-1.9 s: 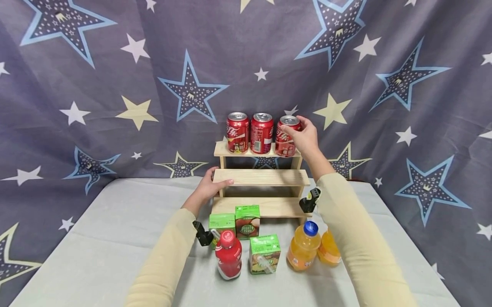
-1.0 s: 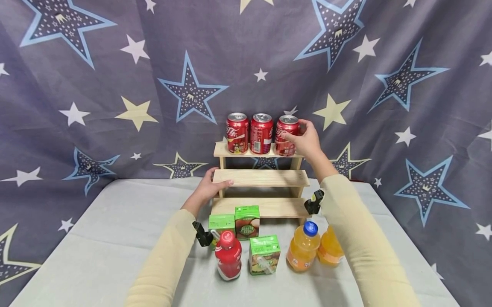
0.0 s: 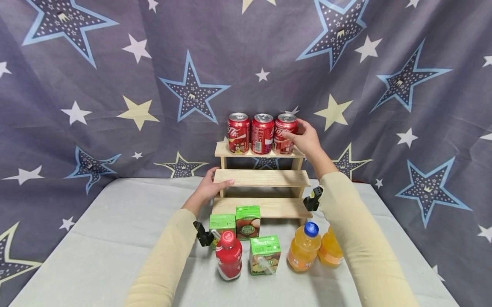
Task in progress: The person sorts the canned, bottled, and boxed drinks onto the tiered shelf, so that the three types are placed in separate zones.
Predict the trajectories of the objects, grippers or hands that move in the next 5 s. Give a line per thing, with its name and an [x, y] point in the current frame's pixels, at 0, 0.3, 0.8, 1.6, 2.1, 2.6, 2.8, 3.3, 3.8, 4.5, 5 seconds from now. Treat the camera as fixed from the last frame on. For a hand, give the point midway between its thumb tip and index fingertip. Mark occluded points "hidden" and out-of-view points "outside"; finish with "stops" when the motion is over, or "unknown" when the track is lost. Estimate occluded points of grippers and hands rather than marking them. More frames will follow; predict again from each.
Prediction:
orange soda bottle with blue cap: [330, 250] [330, 250] [330, 250] [330, 250] [330, 250] [330, 250] [330, 250] [330, 250] [330, 250] [335, 244] [339, 235]
right hand: [285, 126] [287, 126] [297, 129] [311, 161] [319, 178] [326, 199] [332, 207] [338, 224] [333, 234] [331, 231] [336, 223]

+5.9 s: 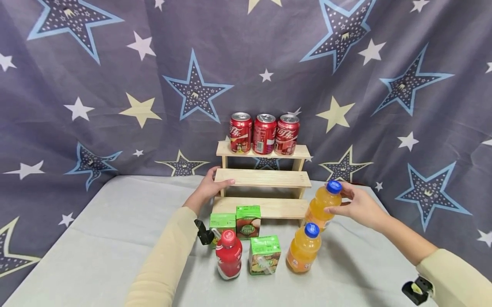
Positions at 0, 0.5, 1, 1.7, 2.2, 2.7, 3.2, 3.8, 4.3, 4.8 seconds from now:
orange soda bottle with blue cap: [324, 207] [310, 191] [294, 184] [282, 172] [272, 171] [264, 169] [264, 167] [263, 159] [255, 157] [250, 158]
right hand: [319, 199] [306, 182] [290, 174] [276, 163] [266, 161] [258, 158] [257, 157] [257, 148] [250, 146] [244, 146]

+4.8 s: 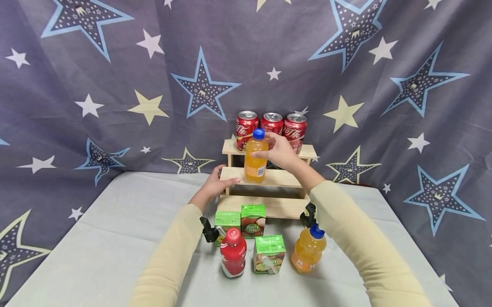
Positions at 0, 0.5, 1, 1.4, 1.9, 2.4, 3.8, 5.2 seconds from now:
right hand: [250, 144] [247, 146] [246, 143] [246, 142] [248, 142] [256, 146] [275, 170] [309, 210]

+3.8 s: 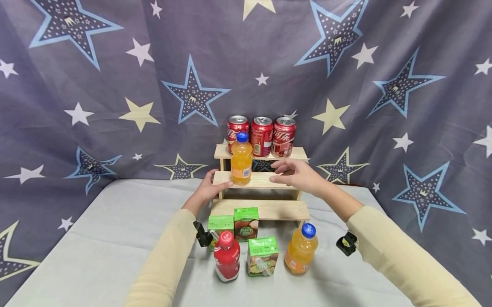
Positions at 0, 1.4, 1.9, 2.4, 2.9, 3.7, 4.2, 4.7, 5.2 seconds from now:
orange soda bottle with blue cap: [302, 249] [302, 249] [302, 249] [302, 249] [302, 249] [302, 245] [305, 236] [308, 223] [306, 207]
right hand: [265, 172] [299, 211] [304, 226] [302, 239] [296, 248] [294, 243] [298, 232] [301, 218] [299, 203]

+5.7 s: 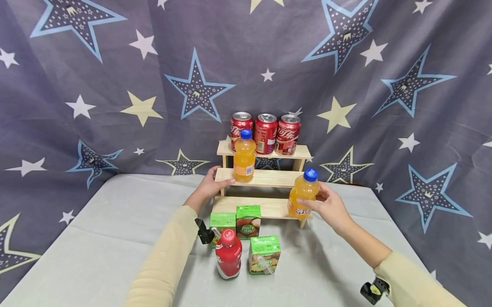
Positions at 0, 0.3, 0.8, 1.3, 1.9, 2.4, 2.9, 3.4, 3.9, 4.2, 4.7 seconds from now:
orange soda bottle with blue cap: [304, 194] [299, 189] [295, 180] [288, 173] [283, 166] [278, 161] [273, 159] stops
right hand: [296, 190] [293, 185] [288, 175] [281, 169] [276, 162] [271, 155] [267, 153] [267, 151] [268, 154] [270, 158] [274, 168]

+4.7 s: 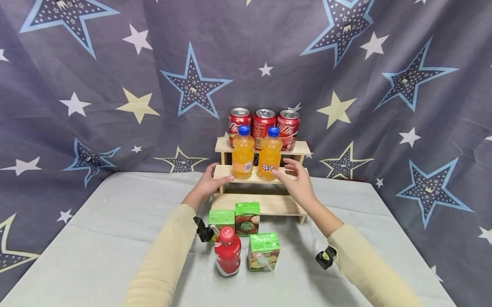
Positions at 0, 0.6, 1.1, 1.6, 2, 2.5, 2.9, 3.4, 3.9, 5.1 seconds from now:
red bottle with red cap: [228, 252] [228, 252] [228, 252] [228, 252] [228, 252] [228, 252] [228, 251] [229, 250] [229, 247] [242, 229]
right hand: [273, 165] [267, 188] [254, 208] [238, 227] [227, 234] [220, 243] [220, 248] [221, 248] [223, 241] [237, 218]

